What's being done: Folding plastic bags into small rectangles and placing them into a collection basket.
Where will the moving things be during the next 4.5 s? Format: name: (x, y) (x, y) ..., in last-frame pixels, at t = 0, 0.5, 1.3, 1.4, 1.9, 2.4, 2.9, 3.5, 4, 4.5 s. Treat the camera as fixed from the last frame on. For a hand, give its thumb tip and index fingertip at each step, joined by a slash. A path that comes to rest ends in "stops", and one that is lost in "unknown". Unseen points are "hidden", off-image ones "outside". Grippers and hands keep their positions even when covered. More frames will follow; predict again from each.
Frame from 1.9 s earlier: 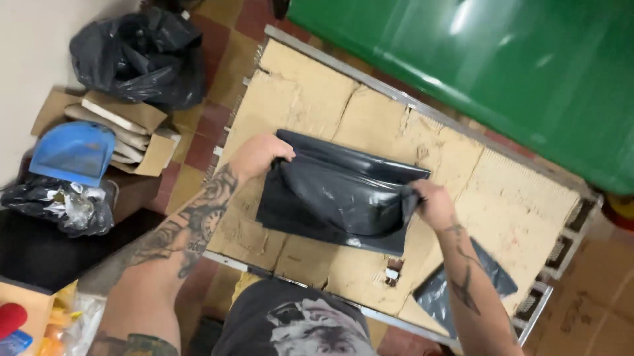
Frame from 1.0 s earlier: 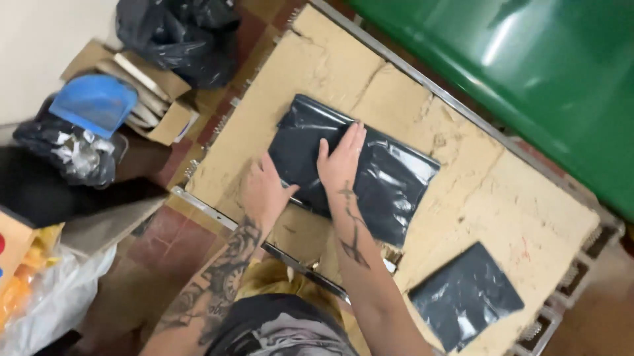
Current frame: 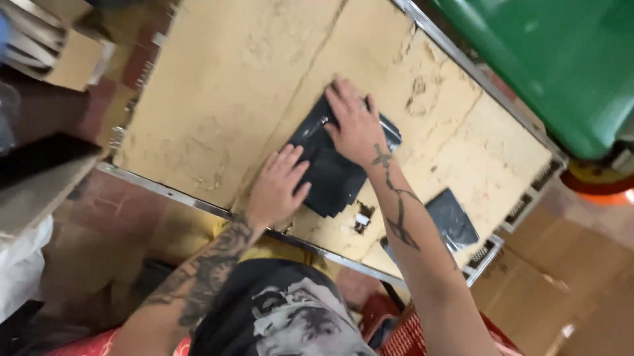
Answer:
black plastic bag: (337, 158) (461, 248) (476, 315) (471, 304) (455, 262) (447, 240) (479, 309) outside outside (463, 350)
left hand: (309, 185)/(308, 163) (361, 225)/(362, 214) (406, 255)/(407, 242) (412, 241)/(414, 230) (416, 244)/(420, 217) (403, 243)/(407, 212) (405, 254)/(406, 244) outside outside outside/(454, 355)
right hand: (332, 129)/(336, 87) (480, 245)/(486, 228) (476, 296)/(485, 281) (473, 287)/(483, 273) (428, 238)/(444, 214) (440, 242)/(460, 219) (488, 347)/(501, 321) outside outside (430, 346)/(445, 342)

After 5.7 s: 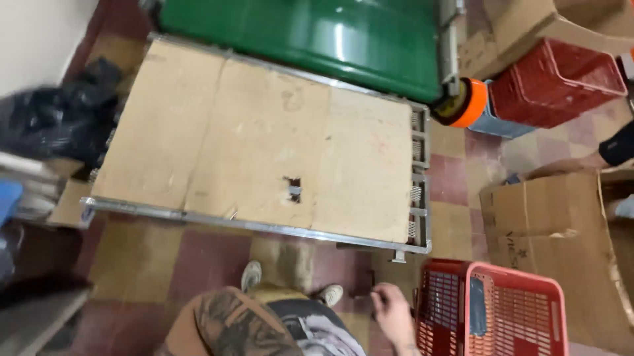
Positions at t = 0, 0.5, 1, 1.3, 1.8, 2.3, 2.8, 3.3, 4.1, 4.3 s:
right hand: (378, 295)/(378, 292) (337, 301)/(339, 297) (352, 249)/(354, 243) (352, 215)/(376, 200) (351, 221)/(375, 200) (350, 221)/(375, 200) (350, 221)/(375, 200) (350, 221)/(374, 200) (360, 201)/(367, 201) (358, 155)/(359, 157)

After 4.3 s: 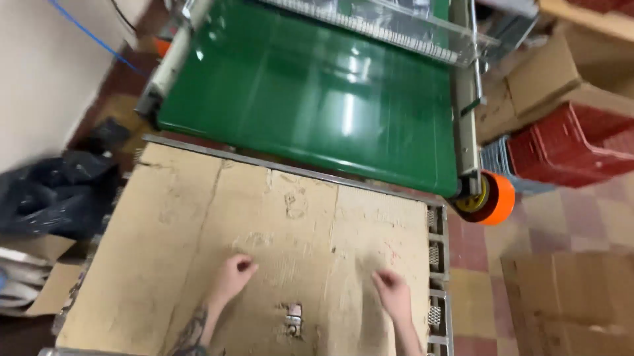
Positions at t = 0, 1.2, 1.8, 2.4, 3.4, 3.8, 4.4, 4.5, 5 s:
black plastic bag: (401, 15) (405, 181) outside (363, 308) (370, 289) (372, 291) (367, 291) (366, 296) (381, 305)
left hand: (256, 266)/(252, 262) (223, 256)/(219, 257) outside (311, 259)/(303, 252) (315, 273)/(322, 272) (377, 279)/(384, 263) (319, 303)/(293, 280) (316, 302)/(304, 296) (398, 354)/outside
right hand: (373, 275)/(373, 274) (415, 251)/(412, 251) outside (405, 287)/(415, 288) (419, 315)/(411, 310) (393, 295)/(388, 273) (332, 261)/(361, 249) (332, 259)/(360, 251) (393, 351)/(392, 339)

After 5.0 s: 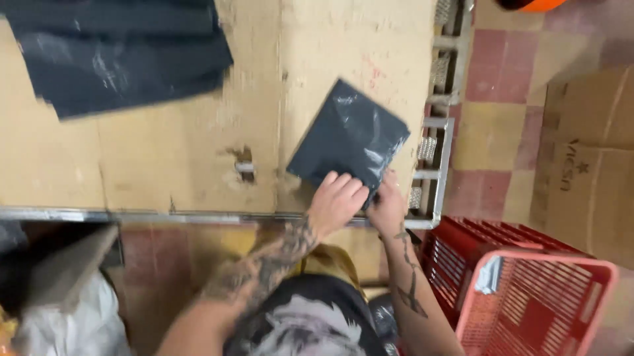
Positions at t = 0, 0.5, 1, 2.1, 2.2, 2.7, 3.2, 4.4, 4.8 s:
black plastic bag: (124, 40) (124, 40) (124, 40) (151, 108) (169, 119) (150, 209) (167, 153) (173, 108) (122, 50)
left hand: (362, 192)/(361, 195) (350, 188)/(326, 150) (204, 128)/(206, 118) (180, 253)/(175, 242) (142, 244)/(131, 241) (116, 326)/(114, 315) (17, 163)/(36, 155) (76, 63)/(76, 65) (13, 41)/(12, 17)
right hand: (368, 189)/(368, 178) (336, 141)/(330, 100) (333, 168)/(337, 154) (264, 207)/(273, 185) (277, 211)/(284, 190) (314, 276)/(302, 264) (272, 123)/(275, 123) (242, 58)/(252, 51) (202, 25)/outside

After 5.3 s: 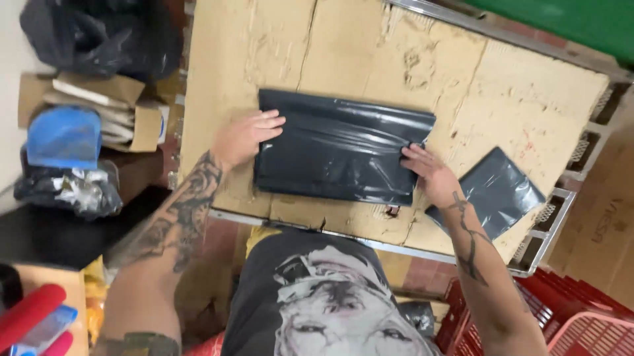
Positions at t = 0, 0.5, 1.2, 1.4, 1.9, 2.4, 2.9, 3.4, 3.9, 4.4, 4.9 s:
black plastic bag: (342, 148) (339, 145) (369, 163) (383, 165) (375, 161) (374, 161) (364, 157) (493, 194) (475, 204) (478, 216) (340, 166)
left hand: (263, 134)/(281, 130) (296, 140)/(285, 114) (324, 198)/(322, 192) (368, 212)/(369, 204) (398, 222)/(401, 198) (378, 198)/(349, 170) (355, 204)/(339, 178) (413, 205)/(414, 192) (434, 217)/(423, 212) (405, 216)/(406, 203) (333, 168)/(320, 145)
right hand: (418, 169)/(401, 159) (372, 150)/(393, 118) (327, 117)/(342, 100) (370, 170)/(370, 160) (380, 224)/(382, 206) (358, 157)/(344, 126) (392, 135)/(390, 110) (546, 189)/(558, 184) (506, 195)/(519, 181) (524, 225)/(540, 210) (360, 160)/(348, 138)

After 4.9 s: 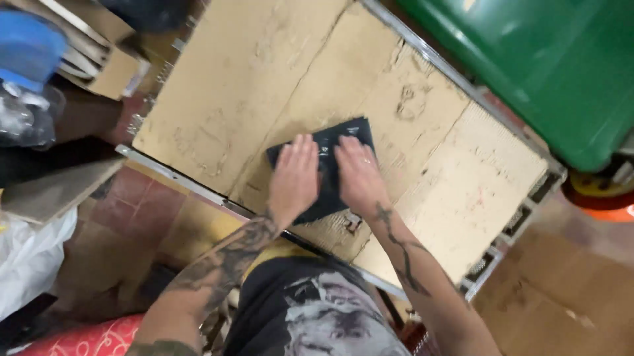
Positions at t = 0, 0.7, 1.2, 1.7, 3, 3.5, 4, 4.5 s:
black plastic bag: (325, 170) (322, 158) (340, 187) outside (451, 355) outside outside hidden
left hand: (316, 169)/(312, 143) (312, 170)/(299, 141) (319, 176)/(320, 151) outside outside outside (378, 246)/(374, 238) (402, 53)/(400, 53)
right hand: (345, 171)/(341, 145) (331, 164)/(348, 124) (369, 208)/(380, 193) outside outside outside outside (496, 135)/(491, 133)

